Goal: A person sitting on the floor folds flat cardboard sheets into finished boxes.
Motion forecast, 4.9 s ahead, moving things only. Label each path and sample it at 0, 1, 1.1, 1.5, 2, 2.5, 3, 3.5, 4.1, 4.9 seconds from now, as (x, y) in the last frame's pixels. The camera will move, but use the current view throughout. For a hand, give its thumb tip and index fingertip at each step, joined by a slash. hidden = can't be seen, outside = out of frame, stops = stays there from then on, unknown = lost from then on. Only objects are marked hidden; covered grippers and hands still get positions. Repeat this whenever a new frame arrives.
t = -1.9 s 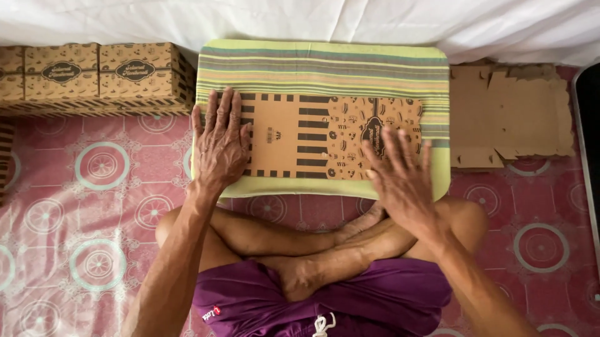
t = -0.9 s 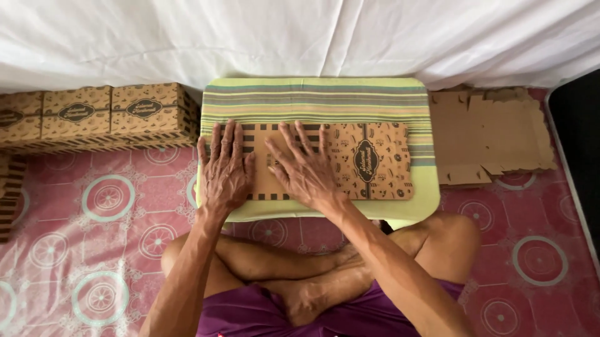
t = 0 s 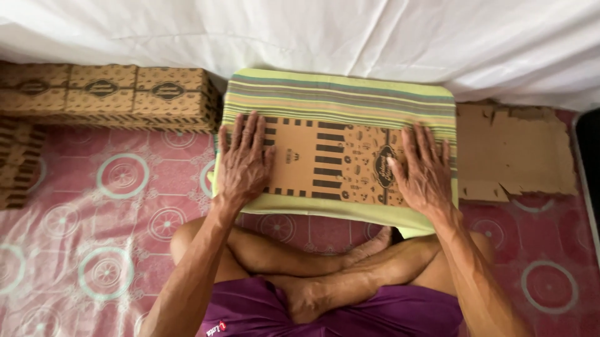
left hand: (273, 150)/(262, 119) (333, 156)/(326, 125) (329, 167)/(324, 137) (329, 213)/(317, 182) (334, 150)/(327, 119) (332, 151)/(327, 120) (332, 152)/(328, 122) (319, 147)/(307, 117) (279, 143)/(262, 110) (374, 158)/(363, 126)
right hand: (389, 161)/(403, 128) (341, 155)/(350, 126) (339, 155)/(351, 124) (339, 158)/(352, 125) (348, 180)/(351, 156) (350, 185)/(350, 160) (348, 144)/(351, 122) (341, 156)/(342, 127) (375, 171)/(383, 135) (382, 163)/(383, 132)

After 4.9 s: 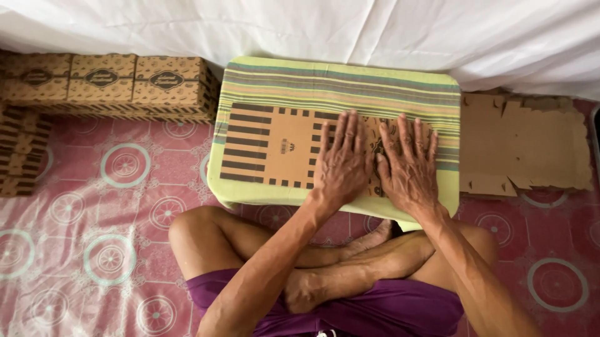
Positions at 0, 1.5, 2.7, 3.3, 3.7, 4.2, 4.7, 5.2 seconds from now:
left hand: (372, 152)/(361, 119) (370, 146)/(361, 119) (366, 161)/(366, 131) (284, 139)/(273, 110) (283, 148)/(268, 121) (376, 167)/(376, 133) (277, 178)/(266, 144) (232, 159)/(209, 130)

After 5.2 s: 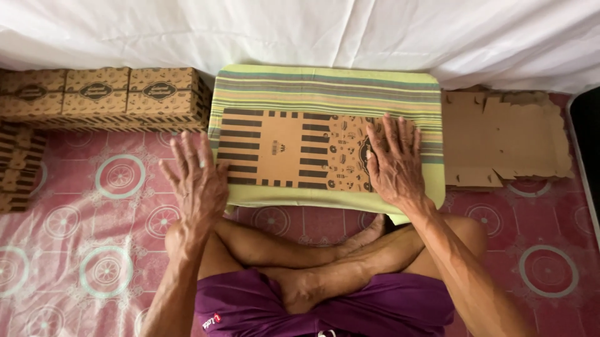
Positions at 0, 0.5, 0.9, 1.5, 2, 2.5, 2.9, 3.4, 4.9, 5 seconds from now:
left hand: (226, 161)/(202, 134) (299, 139)/(298, 111) (296, 138)/(294, 110) (298, 139)/(296, 110) (298, 139)/(296, 112) (296, 138)/(293, 112) (297, 139)/(294, 112) (301, 139)/(297, 112) (344, 170)/(345, 141) (341, 185)/(346, 155)
right hand: (370, 154)/(368, 125) (351, 152)/(354, 123) (309, 157)/(312, 124) (374, 158)/(389, 123) (403, 157)/(412, 123) (285, 215)/(292, 182) (341, 214)/(343, 186) (405, 219)/(406, 195) (354, 149)/(354, 118) (353, 149)/(355, 119)

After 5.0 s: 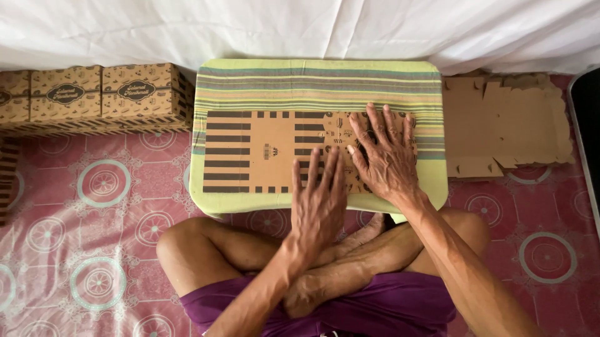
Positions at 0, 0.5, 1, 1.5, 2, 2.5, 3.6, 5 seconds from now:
left hand: (340, 187)/(344, 155) (347, 177)/(344, 147) (335, 171)/(341, 139) (325, 160)/(325, 129) (290, 147)/(281, 114) (253, 146)/(234, 116) (301, 149)/(292, 116) (352, 149)/(351, 118)
right hand: (351, 148)/(352, 115) (351, 150)/(350, 117) (349, 150)/(350, 116) (343, 162)/(345, 124) (351, 161)/(354, 122) (365, 160)/(371, 121) (368, 162)/(373, 122) (362, 145)/(371, 112)

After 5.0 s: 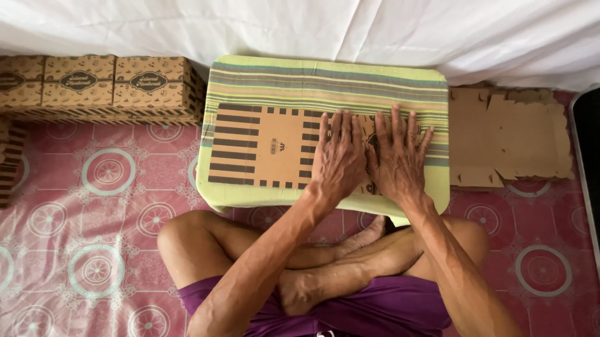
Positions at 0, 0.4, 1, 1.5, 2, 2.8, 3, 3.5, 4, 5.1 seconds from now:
printed cardboard box blank: (316, 151) (316, 151) (316, 151) (316, 151) (316, 151) (316, 151) (316, 151) (317, 154) (315, 125) (325, 132)
left hand: (357, 149)/(357, 118) (350, 187)/(356, 153) (311, 141)/(306, 109) (246, 135)/(231, 104) (372, 159)/(369, 124) (254, 129)/(238, 99) (228, 123)/(217, 93) (244, 131)/(232, 101) (202, 90)/(198, 95) (241, 151)/(233, 134)
right hand: (367, 146)/(377, 113) (364, 144)/(373, 113) (351, 152)/(357, 118) (381, 159)/(395, 122) (382, 159)/(394, 122) (390, 156)/(393, 123) (389, 147)/(396, 116) (408, 132)/(405, 117) (445, 102)/(445, 93) (421, 172)/(421, 161)

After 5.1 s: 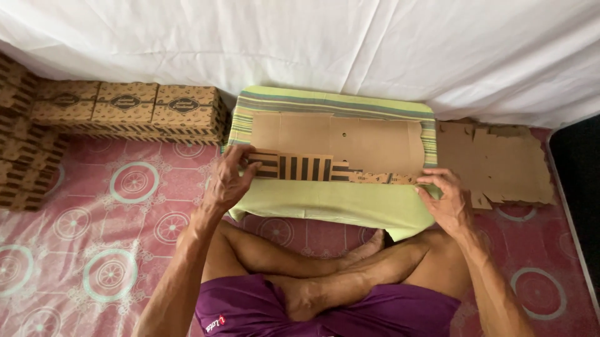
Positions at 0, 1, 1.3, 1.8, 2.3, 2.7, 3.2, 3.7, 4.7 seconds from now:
printed cardboard box blank: (334, 152) (329, 152) (318, 132) (322, 134) (323, 130) (322, 132) (326, 132) stops
left hand: (261, 165)/(255, 149) (287, 222)/(281, 219) (320, 215)/(313, 212) (289, 206)/(280, 195) (277, 177)/(268, 168) (281, 173)/(267, 163) (274, 163)/(270, 174) (275, 152)/(273, 163) (319, 174)/(312, 195)
right hand: (417, 192)/(417, 182) (413, 117)/(405, 114) (376, 75)/(368, 72) (336, 180)/(325, 173) (326, 203)/(326, 180) (314, 217)/(323, 181) (327, 198)/(333, 177) (350, 167)/(351, 156) (330, 193)/(329, 182)

